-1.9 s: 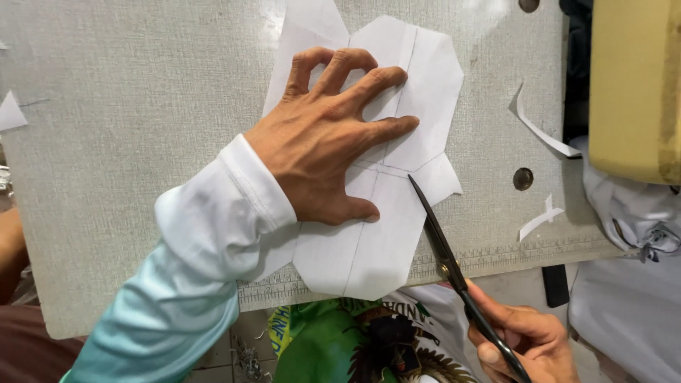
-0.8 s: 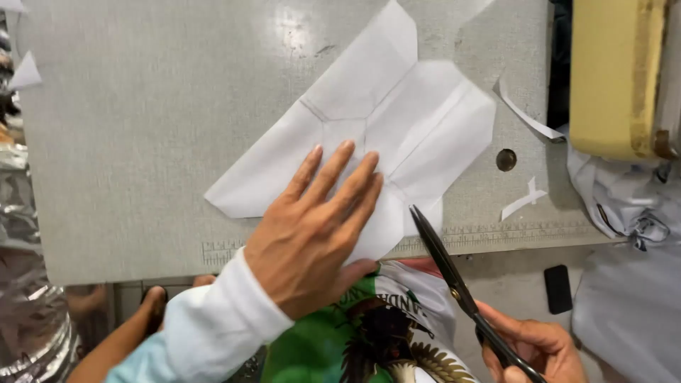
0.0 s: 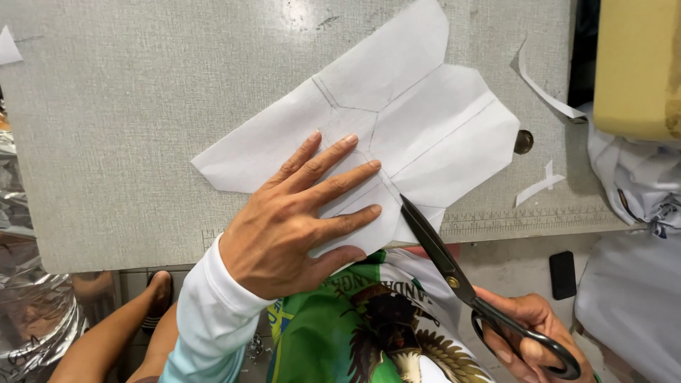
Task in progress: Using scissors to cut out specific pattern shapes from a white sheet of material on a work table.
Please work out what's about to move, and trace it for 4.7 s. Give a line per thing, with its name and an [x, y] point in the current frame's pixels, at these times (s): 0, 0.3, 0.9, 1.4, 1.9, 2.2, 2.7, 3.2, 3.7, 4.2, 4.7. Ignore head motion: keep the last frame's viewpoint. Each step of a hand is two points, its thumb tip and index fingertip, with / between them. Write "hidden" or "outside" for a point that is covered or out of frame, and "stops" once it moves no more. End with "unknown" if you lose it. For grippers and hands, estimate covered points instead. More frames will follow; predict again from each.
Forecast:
black scissors: [458, 283] [454, 279] [459, 276] [462, 276] [464, 277] [457, 270] [456, 270] [452, 266] [450, 265] [447, 264] [447, 260]
left hand: [368, 252]/[381, 213] [370, 254]/[381, 211] [369, 250]/[377, 210] [367, 250]/[376, 209] [366, 250]/[377, 208] [364, 249]/[375, 211] [366, 248]/[373, 211] [364, 249]/[371, 209] [365, 248]/[372, 209] [369, 251]/[369, 208] [369, 253]/[366, 208]
right hand: [526, 338]/[477, 287] [502, 352]/[475, 287] [504, 352]/[484, 283] [502, 353]/[488, 283] [503, 357]/[489, 284] [499, 349]/[484, 279] [493, 350]/[479, 278] [488, 345]/[476, 274] [492, 343]/[474, 272] [485, 342]/[469, 272] [486, 337]/[471, 267]

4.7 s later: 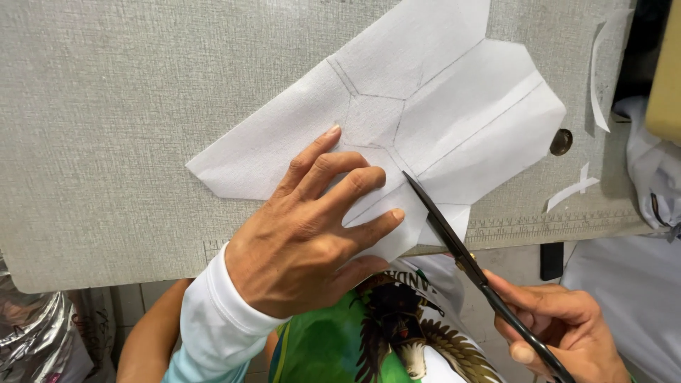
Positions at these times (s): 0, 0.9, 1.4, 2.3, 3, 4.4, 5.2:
black scissors: [467, 263] [468, 254] [465, 248] [462, 243] [457, 242] [478, 265] [497, 243]
large white pattern sheet with pencil lines: [402, 126] [399, 122] [400, 121] [399, 119] [399, 119] outside [322, 16]
left hand: [394, 264]/[396, 219] [390, 258]/[391, 221] [386, 253]/[388, 221] [387, 249]/[385, 217] [388, 252]/[391, 220] [352, 137]/[308, 62] [350, 148]/[319, 96]
right hand: [510, 346]/[492, 270] [508, 337]/[494, 261] [508, 330]/[489, 254] [500, 321]/[485, 247] [497, 324]/[477, 247] [483, 327]/[495, 260] [499, 314]/[520, 250]

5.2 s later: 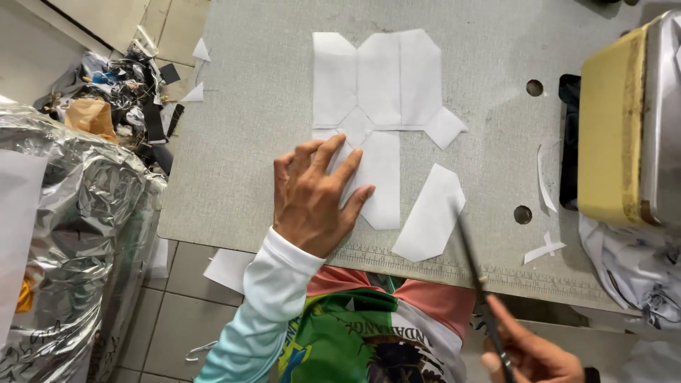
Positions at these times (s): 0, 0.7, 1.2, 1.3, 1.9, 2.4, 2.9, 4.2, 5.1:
black scissors: [480, 293] [540, 257] [496, 288] [520, 281] [498, 299] [420, 306] [399, 283] [398, 283] [394, 276]
large white pattern sheet with pencil lines: [367, 115] [347, 113] [347, 116] [345, 117] [304, 118] [304, 129] [302, 132] [308, 137] [308, 137]
left hand: [371, 188]/[358, 154] [388, 185]/[349, 144] [355, 191]/[342, 139] [355, 194]/[339, 145] [334, 205]/[293, 149] [329, 229]/[297, 164] [330, 235]/[299, 167] stops
right hand: [481, 359]/[498, 300] [521, 316]/[548, 274] [511, 351]/[525, 299] [521, 368]/[531, 304] [530, 357]/[509, 314] [445, 365]/[435, 316] [418, 340]/[413, 288] [415, 353]/[418, 288] [409, 341]/[412, 284]

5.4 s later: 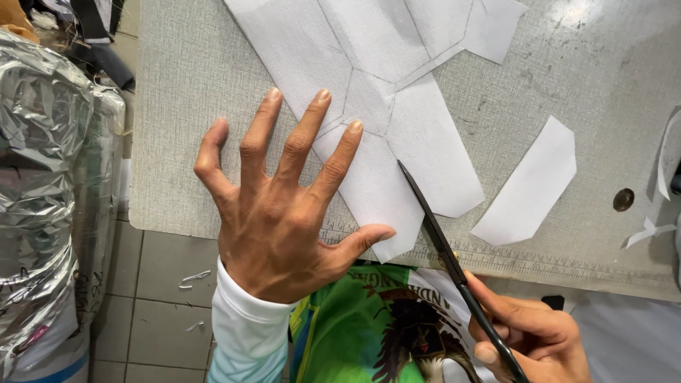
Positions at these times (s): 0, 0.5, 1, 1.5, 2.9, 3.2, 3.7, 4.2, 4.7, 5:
black scissors: [450, 262] [445, 252] [445, 249] [445, 246] [461, 257] [459, 255] [455, 258] [461, 286] [488, 306] [496, 295]
large white pattern sheet with pencil lines: [376, 74] [378, 75] [380, 77] [382, 76] [366, 84] [367, 84] [393, 109] [393, 109] [373, 155] [375, 145]
white cut-out panel with angled corners: hidden hidden hidden hidden [468, 207] [479, 206] [437, 103] [431, 240] [408, 286] [402, 286]
left hand: [403, 235]/[358, 128] [404, 236]/[360, 127] [405, 238]/[360, 129] [404, 241]/[361, 131] [436, 244]/[398, 163] [434, 241]/[402, 172] [414, 171]/[401, 178] [403, 240]/[409, 230] [361, 277]/[387, 282] [359, 270]/[383, 283]
right hand: [473, 351]/[473, 272] [474, 339]/[467, 263] [473, 336]/[464, 258] [468, 335]/[463, 255] [495, 334]/[479, 266] [493, 329]/[477, 261] [483, 330]/[467, 260] [511, 356]/[472, 287] [556, 373]/[503, 306] [565, 363]/[512, 299]

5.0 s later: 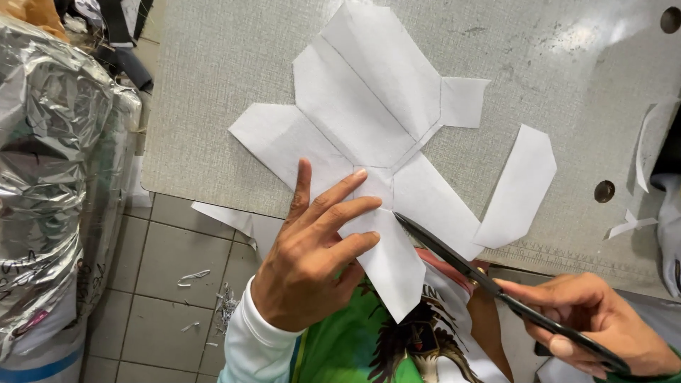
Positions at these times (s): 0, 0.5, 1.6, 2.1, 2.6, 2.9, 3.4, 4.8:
black scissors: [481, 279] [480, 279] [579, 281] [508, 273] [464, 285] [449, 264] [445, 257] [455, 258]
large white pattern sheet with pencil lines: [364, 119] [362, 118] [370, 125] [339, 99] [324, 128] [314, 116] [311, 106] [311, 105]
white cut-out panel with angled corners: [389, 263] [393, 265] [545, 152] [551, 141] stops
left hand: [347, 239]/[368, 250] [358, 239]/[367, 250] [510, 168]/[553, 130] [386, 148]/[357, 79] [372, 165]/[345, 115] [376, 165]/[348, 114] [380, 166]/[347, 111] [383, 169]/[349, 114]
right hand: [544, 342]/[496, 283] [528, 318]/[490, 276] [583, 363]/[587, 298] [524, 340]/[531, 286] [478, 340]/[465, 293] [481, 339]/[464, 272] [471, 335]/[460, 266] [478, 335]/[476, 265]

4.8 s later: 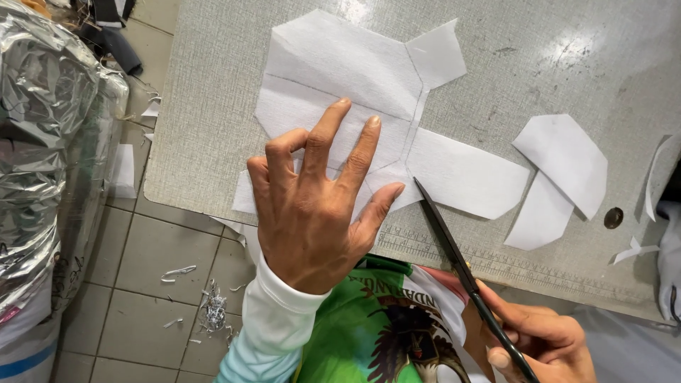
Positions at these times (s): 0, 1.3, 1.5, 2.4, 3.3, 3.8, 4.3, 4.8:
black scissors: [464, 273] [461, 269] [479, 304] [555, 294] [503, 270] [535, 260] [469, 278] [468, 274]
large white pattern sheet with pencil lines: [340, 117] [341, 119] [343, 124] [361, 152] [307, 200] [329, 200] [376, 218] [373, 205]
white cut-out panel with angled corners: [470, 176] [470, 176] [470, 176] [494, 98] [588, 138] stops
left hand: [403, 184]/[373, 126] [399, 179]/[370, 121] [379, 157]/[364, 114] [477, 142]/[473, 128] [387, 138]/[348, 93] [377, 183]/[393, 155] [416, 230]/[423, 208] [406, 216]/[419, 210]
right hand: [486, 354]/[484, 281] [488, 354]/[480, 278] [499, 382]/[497, 308] [555, 372]/[565, 306] [513, 333]/[511, 275] [541, 327]/[538, 272] [502, 359]/[474, 285] [484, 350]/[478, 277]

